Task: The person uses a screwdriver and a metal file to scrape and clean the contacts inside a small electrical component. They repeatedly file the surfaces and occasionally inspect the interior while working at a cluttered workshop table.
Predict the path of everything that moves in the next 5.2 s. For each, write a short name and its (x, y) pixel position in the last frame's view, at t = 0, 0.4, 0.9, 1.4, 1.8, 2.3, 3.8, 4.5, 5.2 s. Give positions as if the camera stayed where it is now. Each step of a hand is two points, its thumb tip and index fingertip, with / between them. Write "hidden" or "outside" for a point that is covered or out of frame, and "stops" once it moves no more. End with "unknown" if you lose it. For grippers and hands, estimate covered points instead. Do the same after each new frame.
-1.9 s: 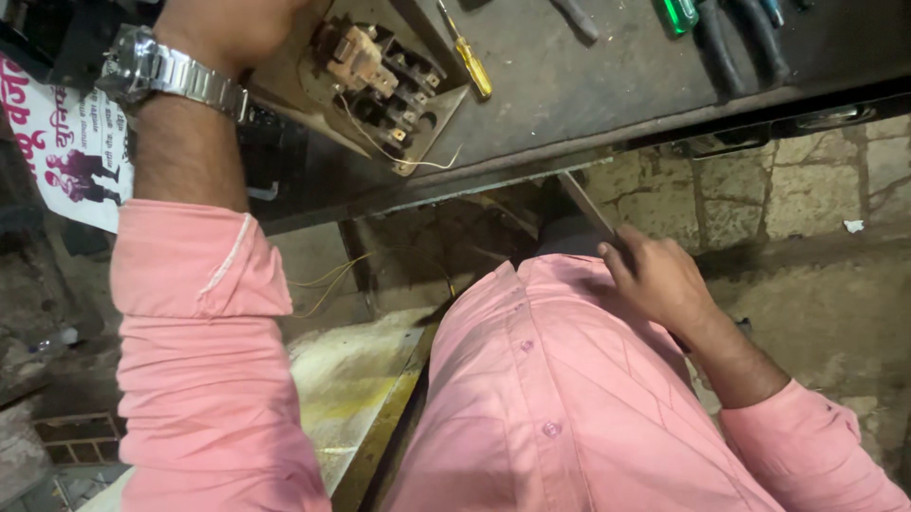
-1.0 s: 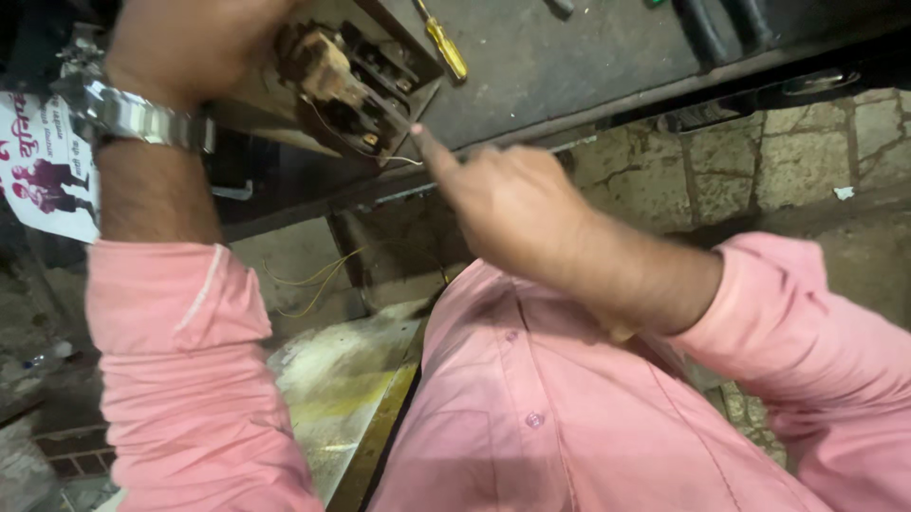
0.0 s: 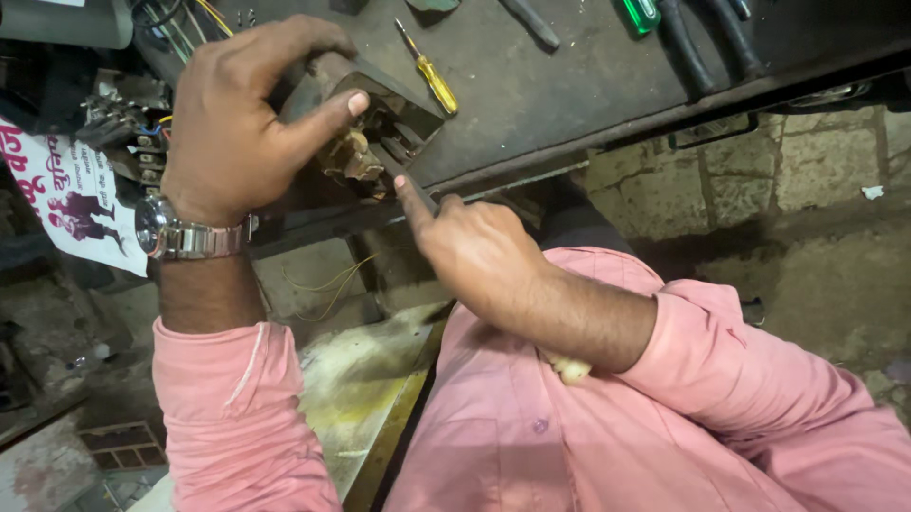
metal switch box with contacts: (364, 128) (362, 137) (370, 141) (363, 140) (354, 141) (360, 152) (356, 156) (356, 160) (345, 168)
flat metal file with cream handle: (461, 249) (467, 257) (471, 259) (468, 256) (488, 273) (473, 257) (465, 245) (478, 254) (479, 255)
left hand: (357, 102)/(336, 53) (343, 104)/(335, 53) (339, 104)/(334, 57) (338, 108)/(331, 51) (328, 104)/(315, 54) (337, 116)/(323, 62) (338, 126)/(325, 70) (339, 126)/(327, 73) (346, 132)/(327, 75)
right hand: (454, 242)/(413, 173) (455, 245)/(411, 175) (454, 243)/(411, 174) (450, 246)/(410, 178) (476, 264)/(427, 198) (457, 243)/(410, 181) (456, 236)/(402, 175) (464, 237)/(406, 177) (468, 247)/(410, 182)

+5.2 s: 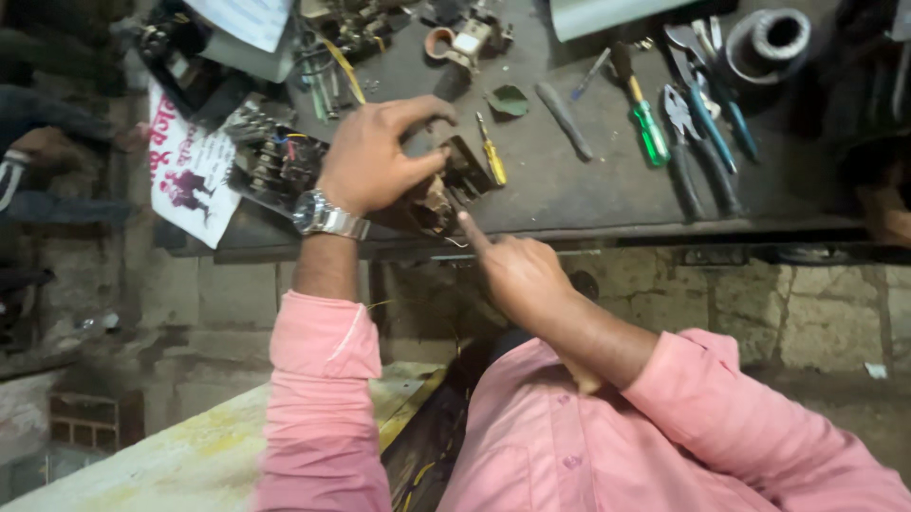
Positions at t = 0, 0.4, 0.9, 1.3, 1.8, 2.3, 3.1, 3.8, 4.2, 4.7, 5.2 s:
metal switch box with contacts: (438, 176) (436, 193) (428, 202) (422, 208) (423, 186) (419, 186) (425, 204) (419, 202) stops
flat metal file with cream handle: (510, 279) (523, 290) (521, 292) (522, 290) (495, 289) (498, 280) (511, 293) (526, 302) (529, 301) (513, 285) (517, 282)
left hand: (448, 152)/(447, 115) (458, 163)/(453, 115) (452, 161)/(438, 111) (457, 163)/(437, 111) (438, 147)/(422, 112) (437, 155)/(425, 122) (439, 166)/(432, 127) (436, 164)/(427, 120) (433, 165)/(426, 131) stops
right hand: (503, 271)/(471, 209) (491, 281)/(476, 217) (494, 276)/(458, 215) (498, 283)/(459, 219) (489, 289)/(457, 221) (482, 265)/(454, 210) (497, 273)/(458, 216) (509, 295)/(471, 231) (506, 287)/(480, 231) (498, 273)/(466, 217) (494, 275)/(468, 211)

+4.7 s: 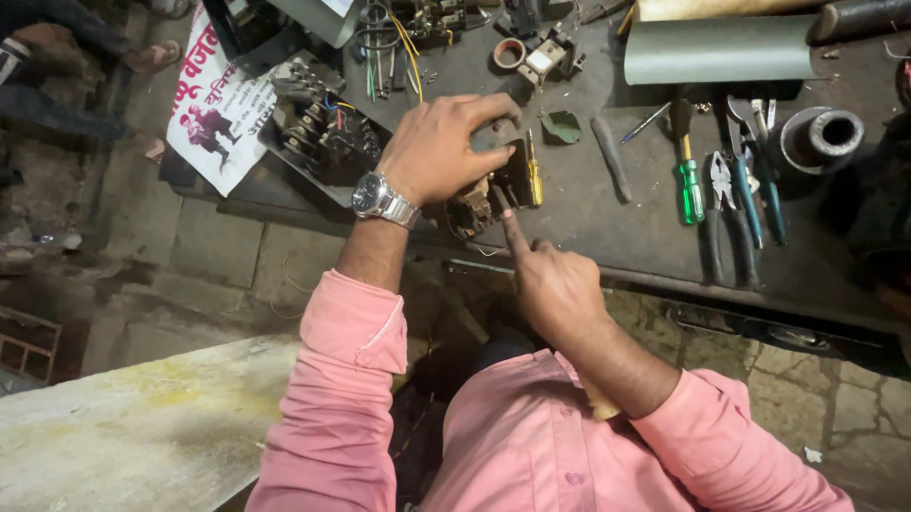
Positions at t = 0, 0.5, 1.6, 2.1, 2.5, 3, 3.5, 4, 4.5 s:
flat metal file with cream handle: (544, 287) (547, 286) (544, 287) (563, 305) (557, 287) (551, 277) (545, 276) (552, 291) (700, 325)
left hand: (509, 153)/(507, 113) (510, 157)/(511, 116) (506, 162)/(511, 117) (507, 154)/(510, 113) (508, 152)/(511, 114) (509, 155)/(513, 115) (512, 157)/(517, 118) (511, 155)/(520, 114) (436, 190)/(438, 140)
right hand: (530, 273)/(513, 211) (525, 274)/(516, 206) (529, 275)/(517, 208) (544, 285)/(533, 220) (533, 256)/(521, 200) (531, 263)/(518, 194) (528, 272)/(518, 193) (526, 272)/(523, 205) (671, 302)/(681, 248)

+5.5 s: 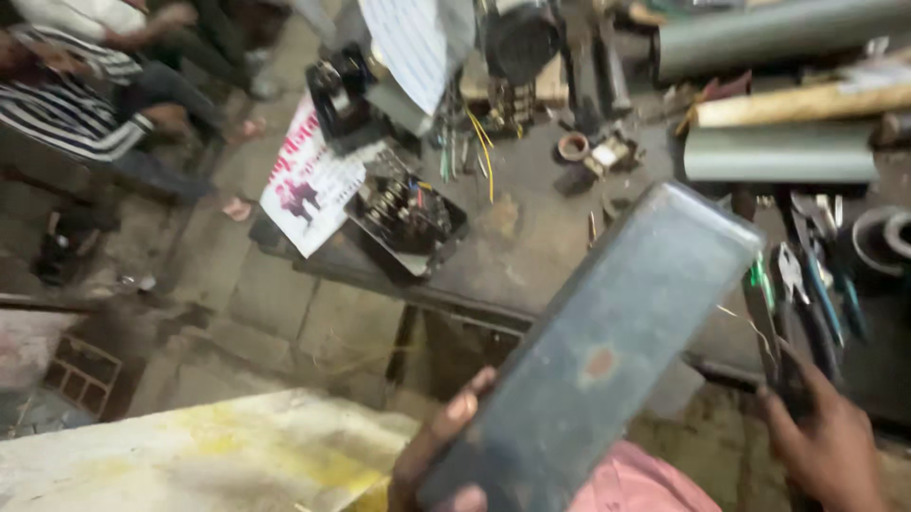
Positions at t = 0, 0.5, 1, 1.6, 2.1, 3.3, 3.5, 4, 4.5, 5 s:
metal switch box with contacts: (598, 363) (455, 265) (465, 212) (483, 214) (474, 206) (482, 229) (496, 243) (491, 249) (483, 266) (479, 270)
flat metal file with cream handle: (780, 391) (677, 263) (687, 255) stops
thin grey strip: (652, 233) (652, 233) (640, 226) (585, 234) (549, 222) stops
left hand: (460, 468)/(456, 434) (420, 262)/(411, 233) (451, 212)/(437, 168) (468, 214)/(457, 167) (467, 201)/(455, 160) (487, 198)/(475, 178) (490, 204)/(476, 185) (480, 223)/(476, 178) (456, 240)/(463, 198) (461, 241)/(467, 205)
right hand: (756, 396)/(774, 348) (657, 261)/(667, 223) (642, 249)/(650, 233) (603, 227)/(619, 222) (728, 209)/(740, 202) (533, 260)/(532, 253) (506, 262)/(510, 248) (525, 259)/(526, 245) (503, 298)/(519, 265) (492, 296)/(510, 258)

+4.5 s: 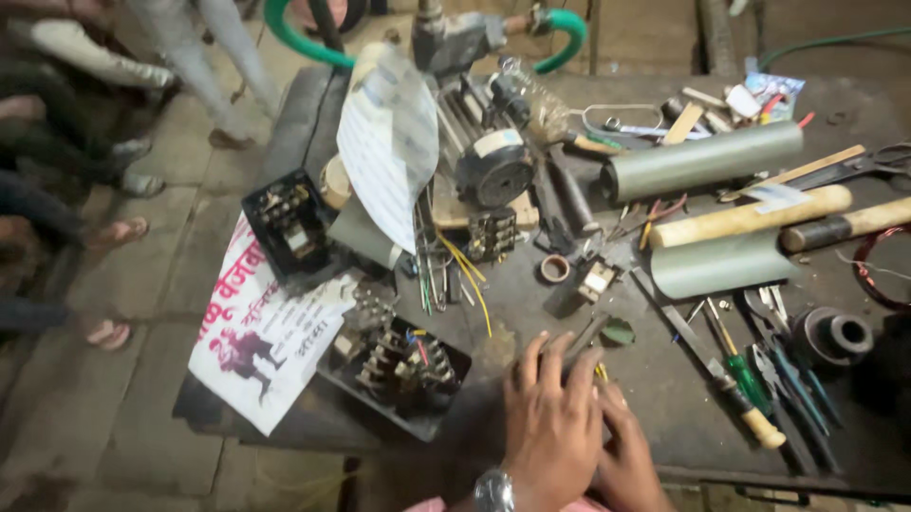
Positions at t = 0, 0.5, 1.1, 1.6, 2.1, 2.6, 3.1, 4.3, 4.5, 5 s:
left hand: (595, 399)/(595, 351) (591, 395)/(590, 354) (591, 397)/(594, 360) (592, 395)/(594, 362) (591, 393)/(593, 360) (592, 394)/(597, 364) stops

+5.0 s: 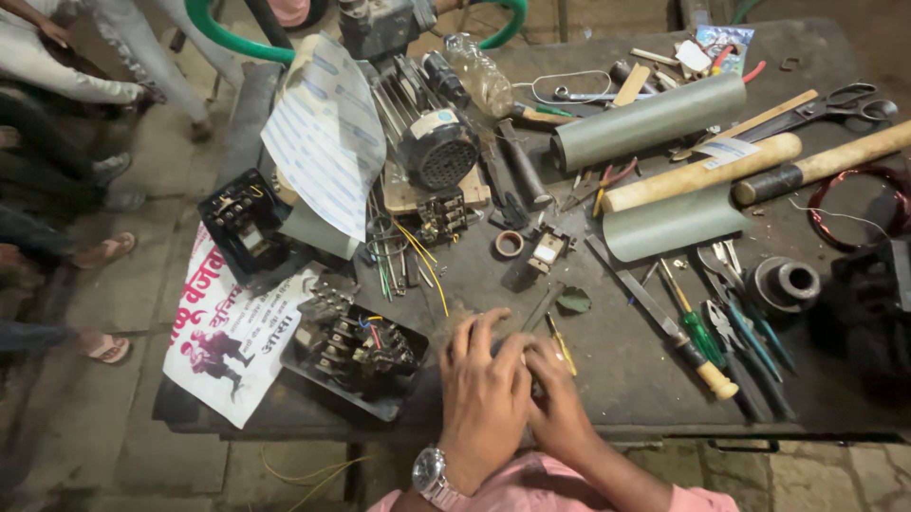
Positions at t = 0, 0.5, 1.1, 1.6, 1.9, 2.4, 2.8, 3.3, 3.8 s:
metal switch box with contacts: (521, 375) (524, 382) (522, 382) (516, 373) (508, 357) (493, 360) (496, 350) (501, 356) (508, 345)
clear plastic bottle with blue cap: (480, 77) (480, 77) (480, 77) (480, 77) (480, 77) (487, 70) (518, 70) (498, 141) (483, 187)
left hand: (523, 361)/(527, 336) (520, 363)/(527, 336) (521, 361)/(528, 334) (519, 354)/(524, 327) (513, 361)/(518, 333) (487, 366)/(488, 347) (490, 364)/(490, 338) (517, 345)/(516, 317) (522, 339)/(518, 315)
right hand: (513, 390)/(517, 359) (511, 388)/(511, 356) (510, 385)/(509, 359) (568, 356)/(550, 342) (573, 145)/(563, 136) (480, 86)/(512, 79) (528, 91)/(542, 73) (512, 198)/(531, 149) (498, 227)/(522, 161)

